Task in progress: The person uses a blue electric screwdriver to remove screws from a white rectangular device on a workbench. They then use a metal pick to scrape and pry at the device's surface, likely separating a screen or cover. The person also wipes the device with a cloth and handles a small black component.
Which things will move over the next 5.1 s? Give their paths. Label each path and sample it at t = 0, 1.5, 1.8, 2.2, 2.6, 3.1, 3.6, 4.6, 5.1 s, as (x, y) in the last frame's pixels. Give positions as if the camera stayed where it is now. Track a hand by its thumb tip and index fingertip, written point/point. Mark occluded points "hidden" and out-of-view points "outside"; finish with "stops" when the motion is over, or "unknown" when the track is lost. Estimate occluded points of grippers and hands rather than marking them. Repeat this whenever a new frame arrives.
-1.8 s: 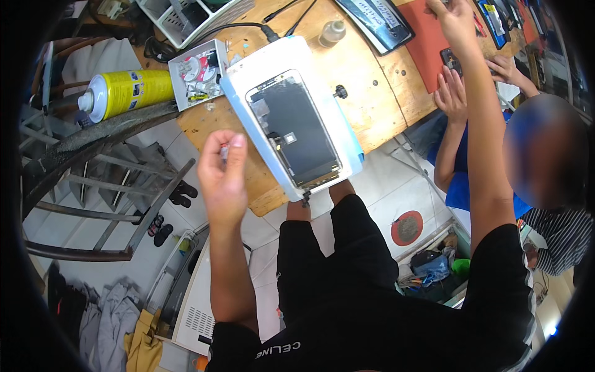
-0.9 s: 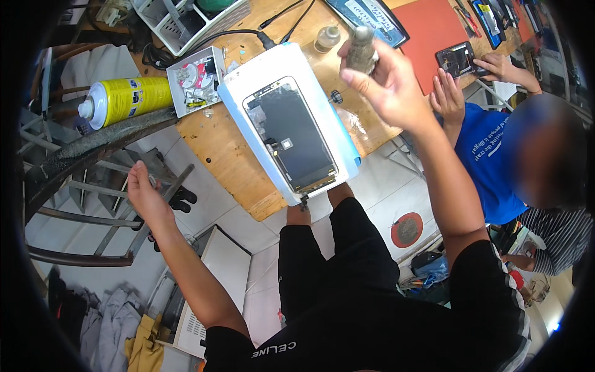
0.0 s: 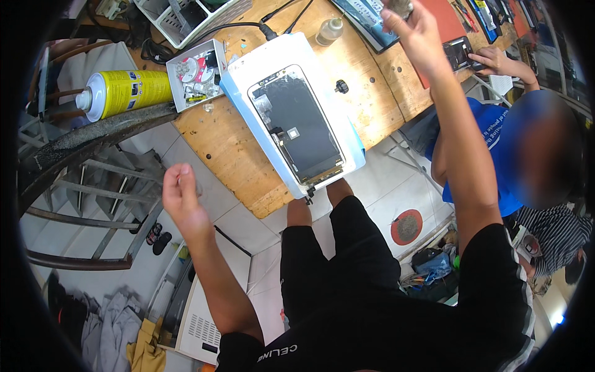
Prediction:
small bottle wound with cutting wire: (398, 7) (439, 19) (374, 25) (431, 12) (427, 17) (383, 24) (319, 33) (303, 10) (303, 4)
small red and white wire spool: hidden (213, 177) (162, 199) (163, 171) (169, 130) hidden hidden hidden hidden
left hand: (184, 165)/(189, 168) (222, 167)/(225, 169) (145, 181)/(151, 180) (203, 130)/(206, 131) (179, 109)/(184, 110) (151, 159)/(155, 160) (154, 206)/(162, 209) (163, 205)/(169, 208) (162, 199)/(168, 202)
right hand: (379, 13)/(379, 2) (422, 20)/(422, 12) (355, 42)/(352, 25) (414, 15)/(415, 9) (410, 23)/(410, 16) (361, 37)/(362, 20) (302, 59)/(299, 35) (284, 27)/(294, 6) (292, 10)/outside

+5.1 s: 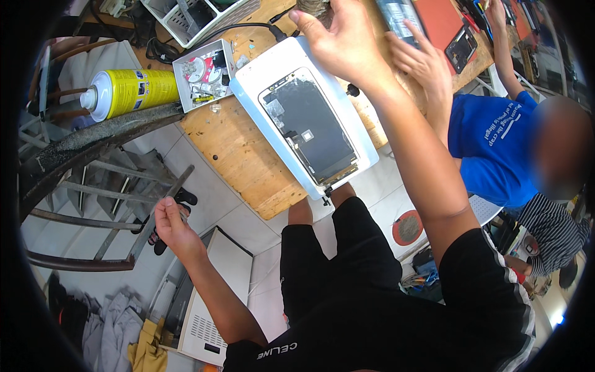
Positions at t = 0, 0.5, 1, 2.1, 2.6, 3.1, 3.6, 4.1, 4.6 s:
small bottle wound with cutting wire: (313, 6) (352, 29) (374, 46) (457, 40) (449, 51) (445, 49) (442, 49) (429, 45) (444, 36)
small red and white wire spool: hidden hidden hidden (205, 115) (186, 86) (180, 97) (174, 66) (157, 57) (182, 64)
left hand: (166, 200)/(173, 203) (171, 198)/(177, 202) (168, 194)/(175, 199) (224, 94)/(225, 100) (203, 63)/(205, 70) (193, 71)/(198, 75) (192, 39)/(193, 48) (173, 30)/(173, 39) (201, 37)/(201, 46)
right hand: (303, 11)/outside (333, 51)/(338, 28) (353, 63)/(358, 40) (444, 35)/(446, 31) (433, 46)/(433, 42) (428, 46)/(429, 39) (424, 46)/(428, 36) (409, 46)/(411, 38) (429, 31)/(430, 26)

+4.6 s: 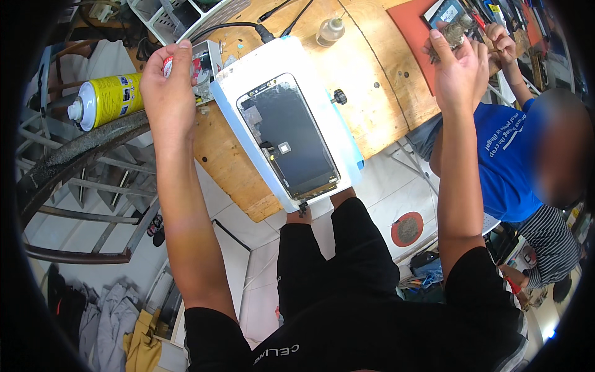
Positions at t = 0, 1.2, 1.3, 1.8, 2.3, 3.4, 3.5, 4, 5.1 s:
small bottle wound with cutting wire: (450, 37) (448, 25) (453, 26) (237, 165) hidden (181, 104) stops
small red and white wire spool: (168, 67) (160, 62) (151, 66) hidden hidden hidden hidden hidden hidden
black phone display panel: (289, 140) (289, 140) (289, 140) (289, 140) (289, 140) (290, 137) (293, 129) (260, 184) (227, 156)
clear phone glass with black frame: (264, 83) (264, 83) (264, 83) (264, 83) (264, 83) (264, 83) (264, 83) (264, 83) (292, 135)
left hand: (186, 39)/(188, 48) (176, 33)/(179, 44) (162, 34)/(169, 44) (192, 181)/(212, 170) (221, 79)/(218, 78) (200, 170)/(199, 140) (204, 171)/(203, 141) (230, 188)/(242, 174) (218, 157)/(245, 137)
right hand: (432, 31)/(435, 26) (431, 19)/(432, 14) (437, 19)/(438, 12) (219, 237)/(222, 167) (380, 182)/(383, 157) (285, 172)/(326, 141) (286, 170)/(324, 142) (253, 221)/(282, 190) (330, 152)/(332, 152)

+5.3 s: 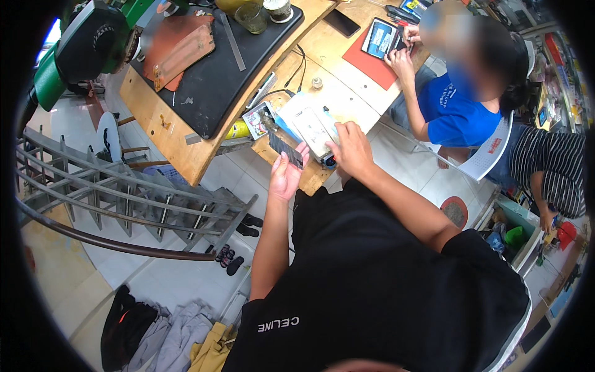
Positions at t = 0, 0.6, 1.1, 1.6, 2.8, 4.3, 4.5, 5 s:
black phone display panel: (285, 150) (268, 151) (253, 168) (284, 149) (310, 127) stops
clear phone glass with black frame: (313, 131) (316, 147) (291, 163) (293, 154) stops
left hand: (282, 151)/(295, 145) (264, 151)/(276, 145) (249, 171)/(255, 165) (281, 151)/(286, 147) (302, 131)/(305, 128) (297, 143)/(296, 140) (299, 140)/(299, 140) (302, 141)/(302, 142)
right hand: (330, 146)/(337, 125) (328, 182)/(339, 153) (298, 185)/(303, 167) (342, 150)/(347, 146) (330, 109)/(319, 116) (322, 117)/(317, 111) stops

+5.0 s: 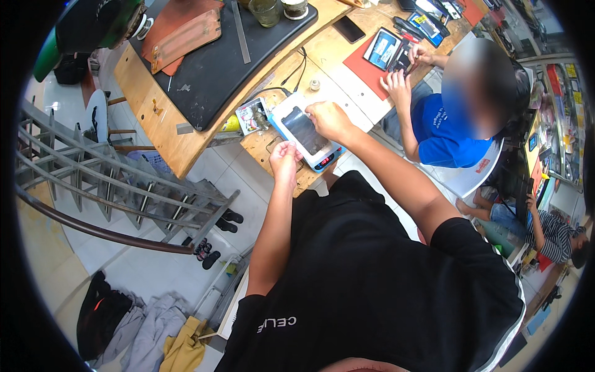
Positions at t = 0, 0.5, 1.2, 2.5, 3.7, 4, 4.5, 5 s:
blue electric rotary tool with metal rod: hidden hidden hidden hidden (485, 2) (545, 76) (512, 247) (468, 264)
left hand: (292, 142)/(292, 142) (276, 147)/(281, 148) (343, 193)/(343, 196) (507, 137)/(502, 143) (506, 145)/(503, 143) (505, 161)/(503, 159) (497, 275)/(495, 272) (431, 298)/(432, 292)
right hand: (316, 118)/(313, 116) (346, 121)/(346, 116) (416, 223)/(413, 224) (499, 123)/(497, 123) outside (547, 76)/(535, 68) (515, 250)/(506, 253) (466, 270)/(452, 272)

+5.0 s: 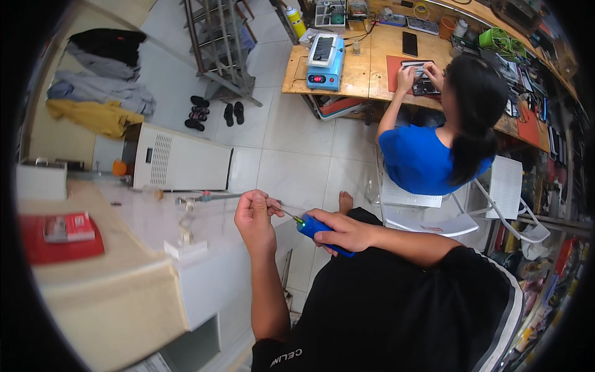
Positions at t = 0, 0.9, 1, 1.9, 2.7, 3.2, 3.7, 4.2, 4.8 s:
blue electric rotary tool with metal rod: (324, 234) (231, 83) (230, 76) (286, 59) (285, 54) (282, 57) (281, 57) (282, 52) (285, 58)
left hand: (256, 191)/(264, 196) (229, 46)/(235, 50) (230, 41)/(236, 45) (323, 44)/(330, 46) (323, 45)/(330, 46) (322, 43)/(330, 45) (323, 49)/(328, 44) (312, 39)/(309, 42) (322, 47)/(324, 45)
right hand: (315, 238)/(302, 224) (226, 80)/(231, 78) (226, 71)/(230, 70) (291, 55)/(303, 59) (289, 52)/(301, 58) (287, 56)/(299, 61) (282, 54)/(296, 61) (282, 49)/(297, 53) (288, 55)/(301, 62)

